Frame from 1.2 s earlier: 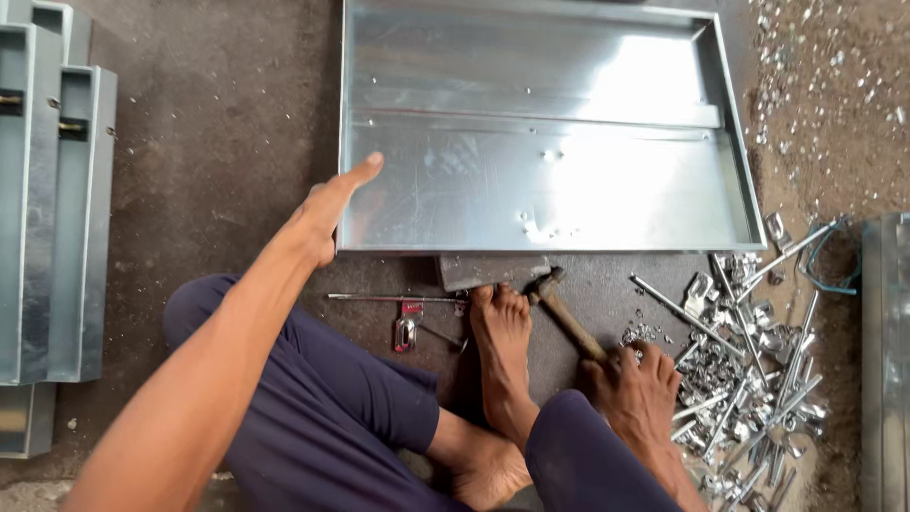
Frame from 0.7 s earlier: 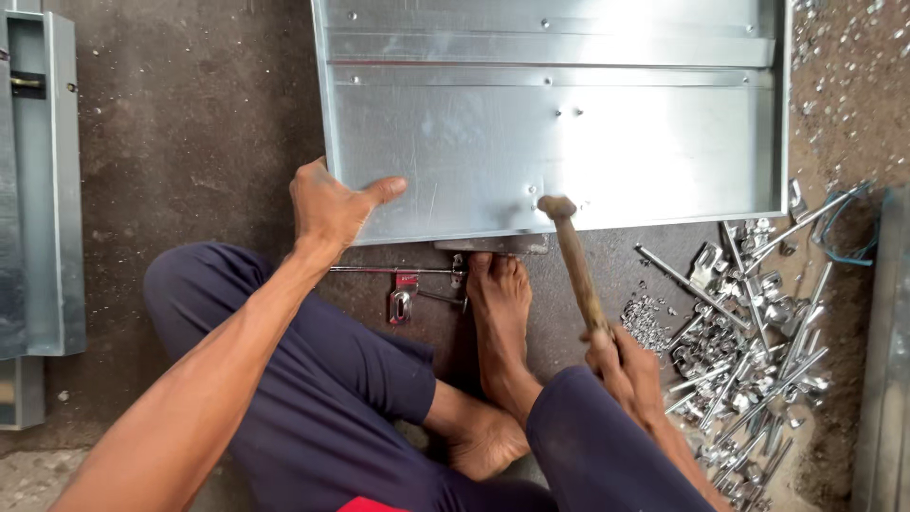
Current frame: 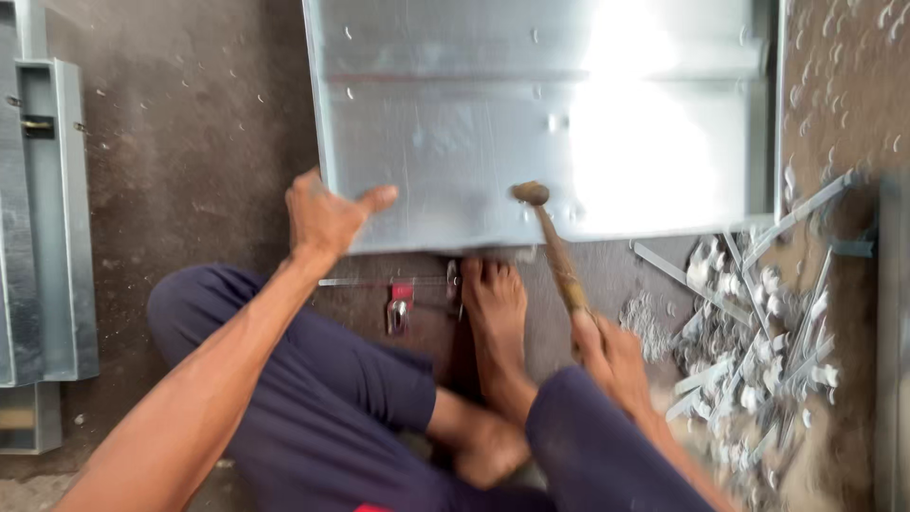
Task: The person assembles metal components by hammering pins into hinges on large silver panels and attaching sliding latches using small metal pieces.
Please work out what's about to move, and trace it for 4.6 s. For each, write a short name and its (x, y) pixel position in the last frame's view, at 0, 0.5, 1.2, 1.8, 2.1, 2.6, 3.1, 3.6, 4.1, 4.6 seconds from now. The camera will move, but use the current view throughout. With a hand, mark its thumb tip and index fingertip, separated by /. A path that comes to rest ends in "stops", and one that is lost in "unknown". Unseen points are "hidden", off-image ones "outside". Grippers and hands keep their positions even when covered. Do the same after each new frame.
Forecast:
large silver metal panel: (543, 88) (546, 85) (563, 75) (567, 59) (615, 24) outside (423, 165) (541, 80) (556, 119) (520, 169)
wooden-handled hammer: (559, 259) (827, 428) (588, 302) (617, 362) (612, 366) (628, 386) stops
sliding latch with rod and hasp: (400, 294) (400, 294) (400, 294) (400, 294) (400, 294) (400, 294) (386, 269) (373, 246) (333, 262) (322, 200)
left hand: (401, 192)/(367, 175) (406, 194)/(373, 183) (420, 183)/(378, 176) (425, 248)/(474, 157) (395, 168)/(440, 133) outside (113, 322)/(147, 301) (452, 262)/(460, 240) (369, 233)/(364, 207) (325, 180)/(318, 170)
right hand: (602, 325)/(595, 348) (603, 341)/(596, 365) (486, 241)/(499, 227) (611, 323)/(632, 308) (591, 310)/(596, 298) (526, 327)/(520, 312) (559, 400)/(536, 348) (783, 419)/(706, 273) (691, 374)/(646, 323) (720, 338)/(724, 328)

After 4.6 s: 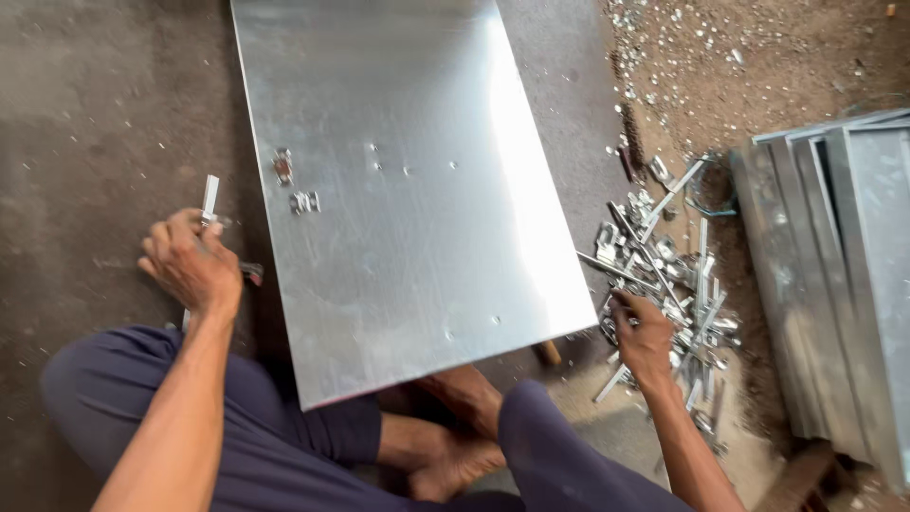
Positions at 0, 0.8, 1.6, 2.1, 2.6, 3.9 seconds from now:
large silver metal panel: (412, 185) (418, 181) (393, 162) stops
sliding latch with rod and hasp: (210, 249) (388, 187) (332, 160) (340, 170) stops
left hand: (211, 228)/(201, 220) (443, 180)/(448, 176) (367, 152)/(361, 151) (369, 161)/(361, 152) (365, 164)/(366, 154) (304, 221)/(294, 199)
right hand: (614, 299)/(616, 291) (580, 297)/(585, 282) (435, 132)/(443, 134) (376, 144)/(378, 150) (375, 118)/(378, 115) (376, 165)/(369, 147)

